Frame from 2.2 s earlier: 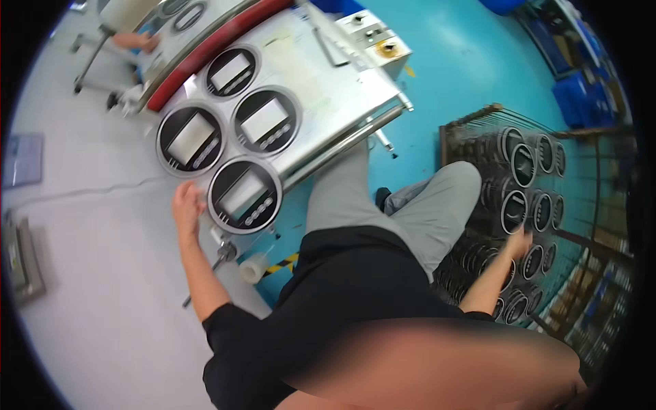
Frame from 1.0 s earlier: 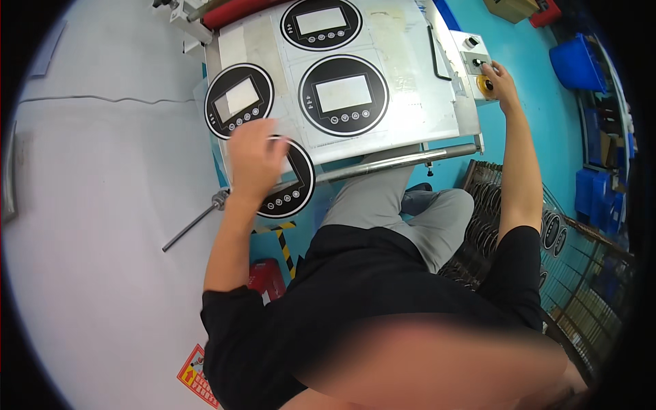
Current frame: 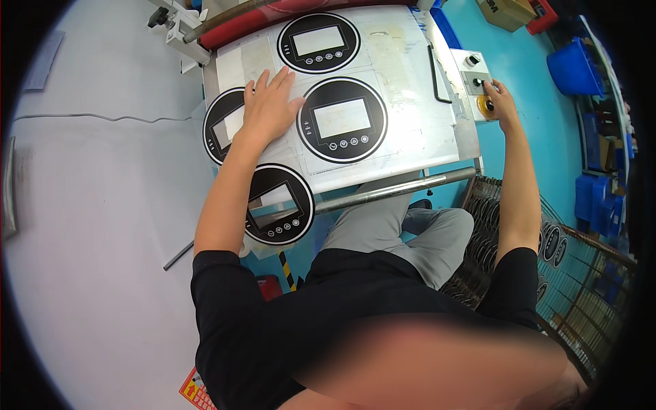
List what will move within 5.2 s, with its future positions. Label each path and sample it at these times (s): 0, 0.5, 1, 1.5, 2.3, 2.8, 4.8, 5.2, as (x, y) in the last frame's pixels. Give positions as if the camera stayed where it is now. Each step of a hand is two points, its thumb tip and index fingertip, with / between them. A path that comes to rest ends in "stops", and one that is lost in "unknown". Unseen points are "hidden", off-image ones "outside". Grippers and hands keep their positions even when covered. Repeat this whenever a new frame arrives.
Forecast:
clear sheet with two round black panels: (330, 76) (330, 76) (325, 62) (322, 46) (337, 40) stops
clear sheet with two round black panels: (256, 166) (256, 166) (256, 166) (256, 166) (256, 166) (256, 166) (242, 185) (245, 187)
left hand: (298, 100)/(290, 73) (294, 102)/(289, 73) (289, 88)/(285, 62) (288, 79)/(282, 57) (200, 162)/(198, 161) (207, 164)/(213, 161) (203, 175)/(201, 168) (204, 175)/(203, 169)

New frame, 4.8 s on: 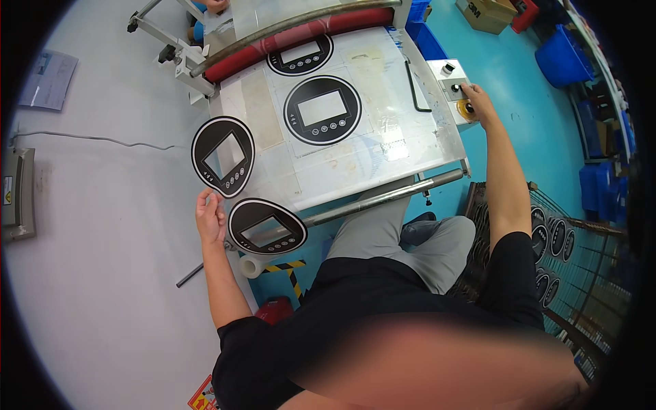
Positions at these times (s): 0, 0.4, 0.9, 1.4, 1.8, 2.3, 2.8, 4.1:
clear sheet with two round black panels: (245, 197) (247, 198) (250, 200) (309, 197) (343, 188) (345, 182) (337, 155) (324, 114)
left hand: (213, 195)/(211, 189) (214, 194)/(213, 190) (215, 195)/(215, 190) (258, 185)/(261, 179) (291, 174)/(294, 169) (301, 178)/(288, 159) (301, 162)/(293, 141) (288, 120)/(280, 102)

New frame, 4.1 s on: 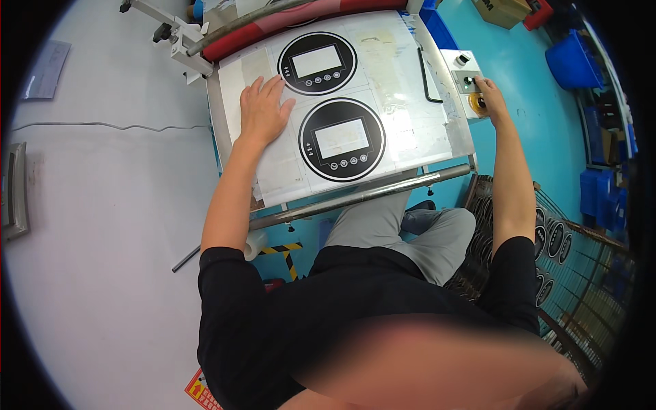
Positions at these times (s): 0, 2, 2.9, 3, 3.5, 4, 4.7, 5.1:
clear sheet with two round black panels: (329, 97) (312, 41) (312, 41) (312, 41) (312, 41) (312, 41) (312, 41) hidden
clear sheet with two round black panels: hidden (524, 286) (347, 137) (341, 132) (345, 141) (335, 129) (331, 101) (315, 89)
left hand: (290, 102)/(282, 83) (464, 194)/(474, 180) (307, 151)/(313, 143) (298, 149)/(304, 141) (309, 174)/(304, 151) (305, 160)/(299, 138) (300, 131)/(294, 109) (289, 116)/(283, 94)
right hand: (477, 76)/(474, 80) (493, 316)/(497, 316) (489, 309)/(487, 305) (478, 316)/(474, 315) (474, 329)/(470, 327) (465, 340)/(459, 343) (465, 345)/(463, 345) (472, 345)/(476, 341)

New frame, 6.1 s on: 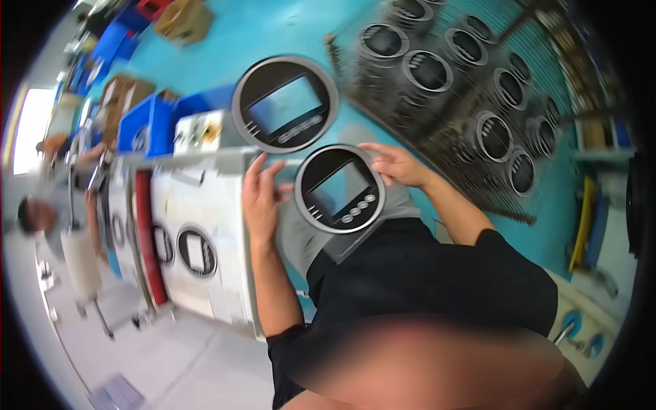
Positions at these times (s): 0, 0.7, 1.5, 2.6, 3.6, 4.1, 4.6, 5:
clear sheet with two round black panels: (314, 148) (266, 170) (250, 220) (232, 246) (207, 239) (197, 241) (159, 241) (159, 241)
clear sheet with two round black panels: hidden hidden (467, 40) (342, 6) (339, 9) (342, 20) (256, 153) (243, 167)
left hand: (262, 173)/(263, 160) (234, 199)/(231, 192) (228, 257)/(225, 250) (237, 281)/(222, 279) (210, 274)/(198, 271) (199, 275)/(188, 272) (214, 226)/(211, 212) (218, 205)/(214, 194)
right hand: (375, 166)/(358, 146) (476, 64)/(479, 70) (480, 58)/(472, 58) (392, 68)/(380, 61) (393, 71)/(380, 65) (385, 101)/(377, 73) (340, 160)/(326, 149) (377, 68)/(372, 63)

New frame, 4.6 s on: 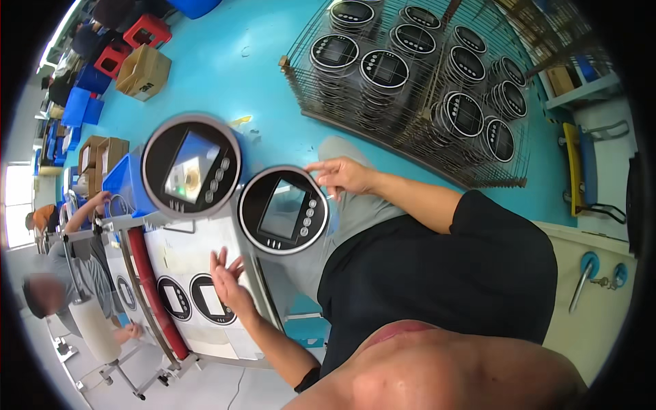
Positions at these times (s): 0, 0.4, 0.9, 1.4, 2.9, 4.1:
clear sheet with two round black panels: (241, 191) (229, 214) (238, 224) (244, 246) (238, 279) (213, 280)
clear sheet with two round black panels: hidden hidden hidden (391, 18) (264, 56) (272, 57)
left hand: (216, 269)/(211, 255) (216, 247)/(210, 237) (221, 272)/(215, 267) (232, 292)/(228, 283) (254, 315)/(238, 314) (226, 315)/(212, 314)
right hand: (322, 180)/(306, 171) (338, 82)/(332, 78) (381, 25)/(378, 26) (411, 34)/(413, 40) (340, 87)/(328, 73) (346, 93)/(337, 77)

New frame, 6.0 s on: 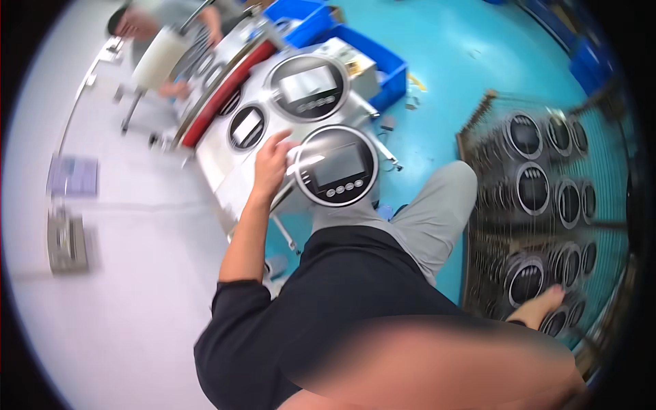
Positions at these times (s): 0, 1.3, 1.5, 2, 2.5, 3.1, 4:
clear sheet with two round black panels: (322, 124) (273, 155) (273, 160) (266, 157) (259, 150) (254, 140) (239, 131)
clear sheet with two round black panels: hidden (514, 79) (497, 71) (495, 83) (488, 76) (485, 75) (379, 97)
left hand: (288, 144)/(292, 134) (255, 181)/(259, 173) (256, 187)/(248, 179) (257, 187)/(247, 172) (249, 179)/(241, 165) (241, 167)/(234, 155) (248, 143)/(245, 134)
right hand: (561, 286)/(560, 293) (508, 167)/(514, 153) (499, 160)/(503, 146) (497, 169)/(503, 154) (495, 165)/(500, 149) (491, 164)/(496, 148) (427, 171)/(432, 155)

